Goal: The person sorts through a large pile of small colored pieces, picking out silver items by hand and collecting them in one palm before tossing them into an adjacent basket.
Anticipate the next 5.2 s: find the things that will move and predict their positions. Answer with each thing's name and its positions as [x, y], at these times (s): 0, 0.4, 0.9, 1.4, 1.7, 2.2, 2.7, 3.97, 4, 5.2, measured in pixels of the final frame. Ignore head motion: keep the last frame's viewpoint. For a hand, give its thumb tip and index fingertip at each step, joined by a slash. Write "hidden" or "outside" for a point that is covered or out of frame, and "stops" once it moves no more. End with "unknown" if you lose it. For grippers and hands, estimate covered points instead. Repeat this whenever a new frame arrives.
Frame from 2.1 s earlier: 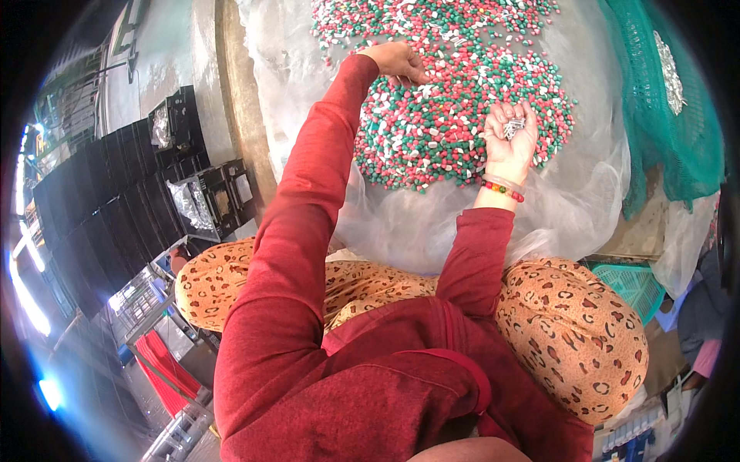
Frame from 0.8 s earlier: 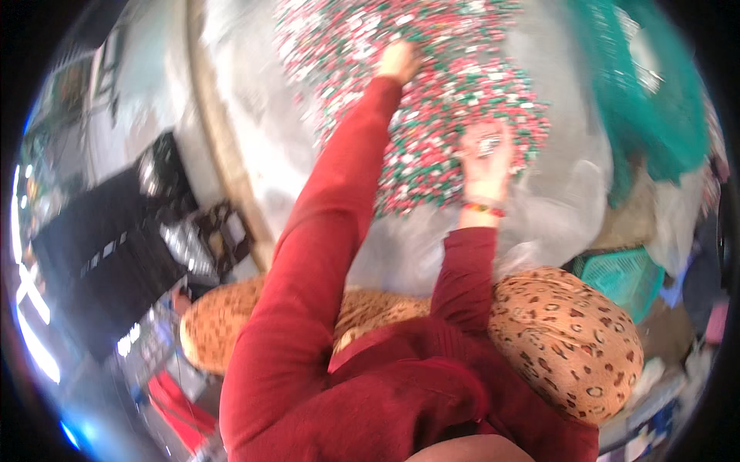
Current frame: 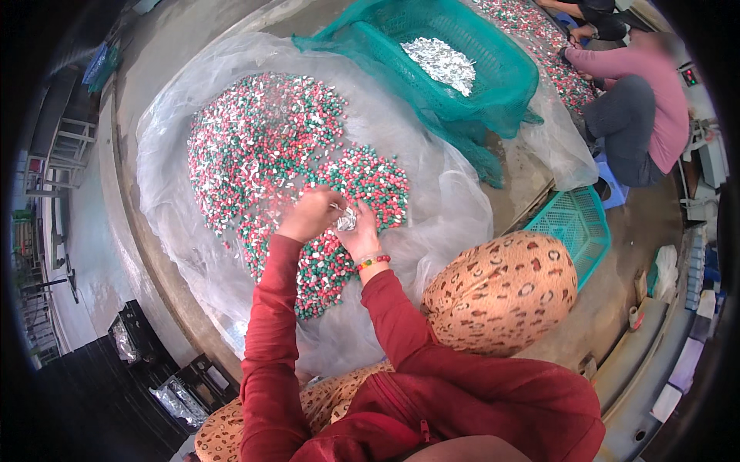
handful of small silver pieces: [346, 218] [461, 66] hidden hidden hidden hidden hidden hidden hidden hidden
pile of red, green and white pieces: [330, 225] [330, 225] [330, 225] [333, 207] [333, 205] [325, 230] [328, 238] stops
left hand: [346, 210]/[346, 203] [256, 205]/[255, 190] [213, 214]/[212, 200] [275, 196]/[244, 180] [290, 182]/[259, 161] [309, 233]/[303, 209] [296, 254]/[296, 240] [283, 246]/[286, 247] [288, 248]/[291, 247] [343, 240]/[341, 240]
right hand: [357, 200]/[349, 200] [461, 68]/[447, 59] outside [334, 138]/[306, 99] [324, 139]/[300, 115] [339, 222]/[323, 199] [324, 211]/[326, 212] [365, 237]/[371, 228] [364, 235]/[369, 228] [357, 212]/[361, 210]

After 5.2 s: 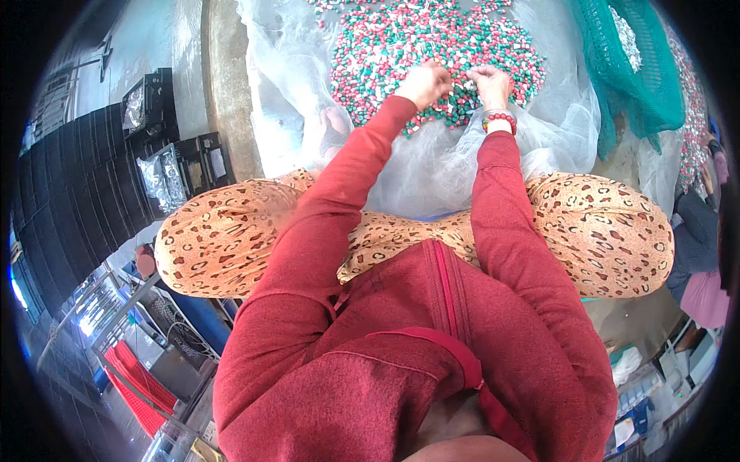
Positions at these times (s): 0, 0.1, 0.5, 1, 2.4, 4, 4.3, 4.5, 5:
left hand: [444, 79]/[442, 78] [418, 57]/[421, 62] [433, 66]/[420, 60] [406, 50]/[406, 47] [358, 25]/[376, 30] [379, 43]/[375, 48] [365, 28]/[371, 20] [387, 54]/[382, 50] [378, 32]/[374, 31]
right hand: [469, 68]/[472, 69] [474, 62]/[474, 64] [457, 76]/[467, 73] [485, 58]/[480, 67] [460, 83]/[471, 79] [425, 83]/[429, 79] [452, 39]/[445, 45] [465, 38]/[459, 46] [482, 33]/[469, 30]

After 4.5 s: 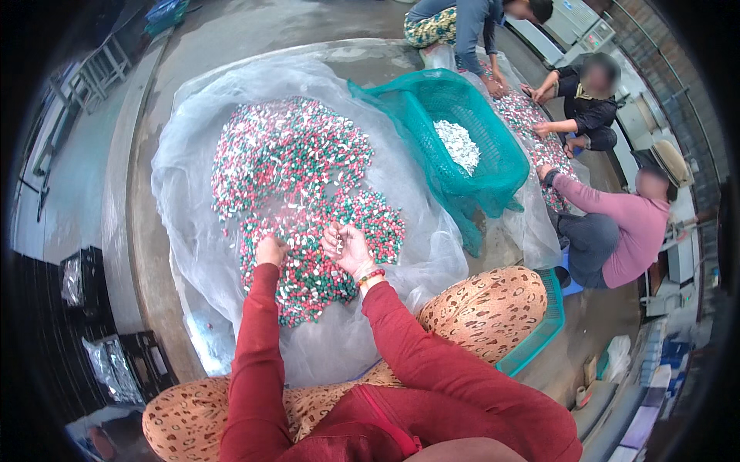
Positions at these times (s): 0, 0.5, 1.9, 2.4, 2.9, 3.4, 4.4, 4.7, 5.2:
handful of small silver pieces: [340, 241] hidden hidden [365, 218] [360, 223] [355, 229] [354, 217] [351, 220] [358, 215]
left hand: [289, 246]/[285, 243] [281, 229]/[277, 228] [261, 227]/[267, 233] [297, 252]/[294, 247] [253, 240]/[261, 234] [282, 248]/[271, 249] [253, 218]/[262, 224] [294, 223]/[281, 225] [259, 225]/[267, 224]
right hand: [344, 224]/[341, 232] [356, 212]/[346, 214] [316, 231]/[325, 228] [355, 201]/[350, 206] [324, 235]/[329, 233] [341, 213]/[344, 216] [346, 201]/[343, 214] [352, 201]/[344, 209] [328, 233]/[329, 232]

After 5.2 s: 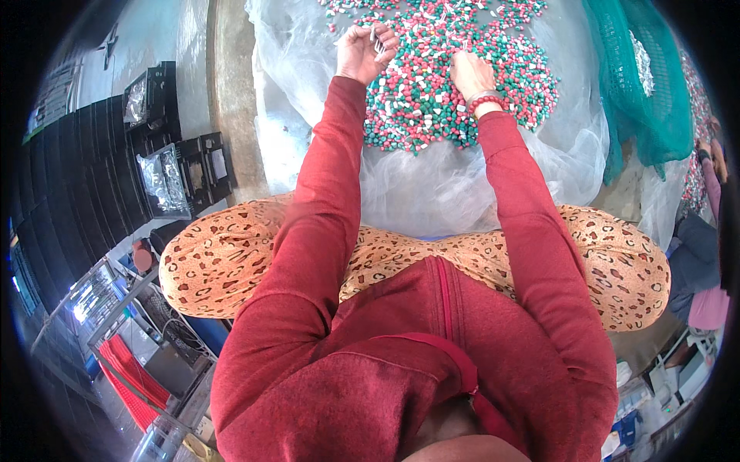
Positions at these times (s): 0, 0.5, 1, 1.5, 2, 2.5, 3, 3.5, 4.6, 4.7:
handful of small silver pieces: [511, 61] [520, 61] [527, 61] hidden hidden hidden hidden [537, 51] hidden hidden
small bunch of silver pieces: [377, 43] [389, 40] [400, 38] [410, 37] hidden hidden hidden [416, 21] [399, 26] [397, 25]
left hand: [372, 29]/[384, 31] [473, 54]/[471, 52] [467, 83]/[456, 78] [425, 26]/[430, 32] [441, 50]/[430, 47] [428, 47]/[424, 42] [429, 46]/[428, 44] [422, 4]/[426, 12] [401, 11]/[396, 22] [401, 9]/[400, 18]
right hand: [460, 66]/[461, 66] [508, 37]/[509, 44] [523, 27]/[519, 46] [462, 47]/[473, 48] [497, 39]/[492, 40] [477, 6]/[473, 16] [462, 53]/[461, 50] [541, 30]/[537, 44] [502, 20]/[491, 26] [485, 19]/[476, 25]

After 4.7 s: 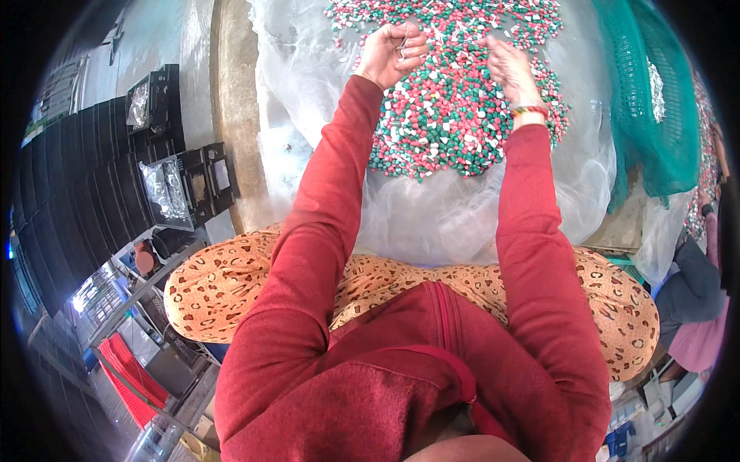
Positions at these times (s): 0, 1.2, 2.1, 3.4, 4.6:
small bunch of silver pieces: [400, 46] hidden hidden [533, 79] hidden
left hand: [405, 28]/[404, 38] [442, 41]/[434, 33] [414, 57]/[409, 58] [549, 73]/[556, 67] [458, 113]/[451, 103]
right hand: [494, 39]/[484, 44] [477, 52]/[476, 55] [476, 45]/[480, 44] [541, 64]/[528, 49] [496, 52]/[493, 44]

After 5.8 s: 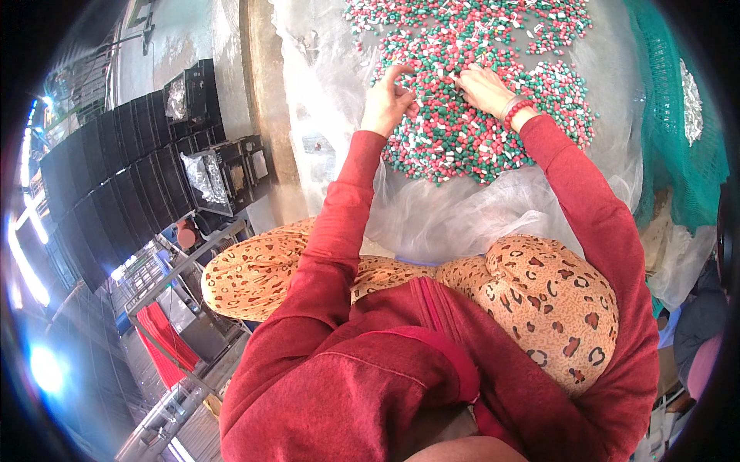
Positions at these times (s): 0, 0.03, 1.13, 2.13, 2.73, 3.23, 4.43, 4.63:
handful of small silver pieces: hidden hidden hidden hidden [513, 98] [548, 92] hidden hidden
left hand: [412, 93]/[412, 87] [414, 92]/[415, 86] [444, 59]/[442, 58] [453, 71]/[450, 76] [502, 76]/[505, 78] [474, 39]/[485, 29] [470, 83]/[466, 78] [468, 92]/[462, 84]
right hand: [465, 91]/[461, 86] [467, 93]/[464, 89] [502, 105]/[501, 95] [472, 116]/[471, 110] [513, 79]/[498, 78] [551, 76]/[540, 74] [507, 72]/[507, 73] [523, 75]/[522, 72]

